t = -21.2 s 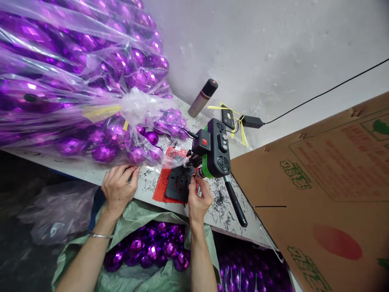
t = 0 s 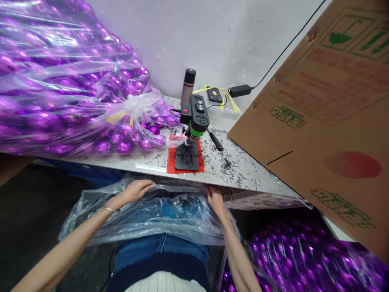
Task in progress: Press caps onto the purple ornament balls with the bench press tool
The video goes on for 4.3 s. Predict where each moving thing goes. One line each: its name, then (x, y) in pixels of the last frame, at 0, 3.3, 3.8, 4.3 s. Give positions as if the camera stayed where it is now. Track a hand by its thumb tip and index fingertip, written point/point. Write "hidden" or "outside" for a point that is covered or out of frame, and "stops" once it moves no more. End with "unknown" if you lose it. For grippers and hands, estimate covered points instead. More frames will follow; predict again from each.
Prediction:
empty clear plastic bag: (155, 213) (178, 203) (180, 205) (177, 202)
left hand: (153, 187)/(155, 189) (176, 184)/(178, 171) (183, 179)/(187, 178) (185, 180)/(186, 178)
right hand: (208, 189)/(206, 190) (178, 140)/(179, 138) (179, 138)/(180, 138) (182, 138)/(183, 138)

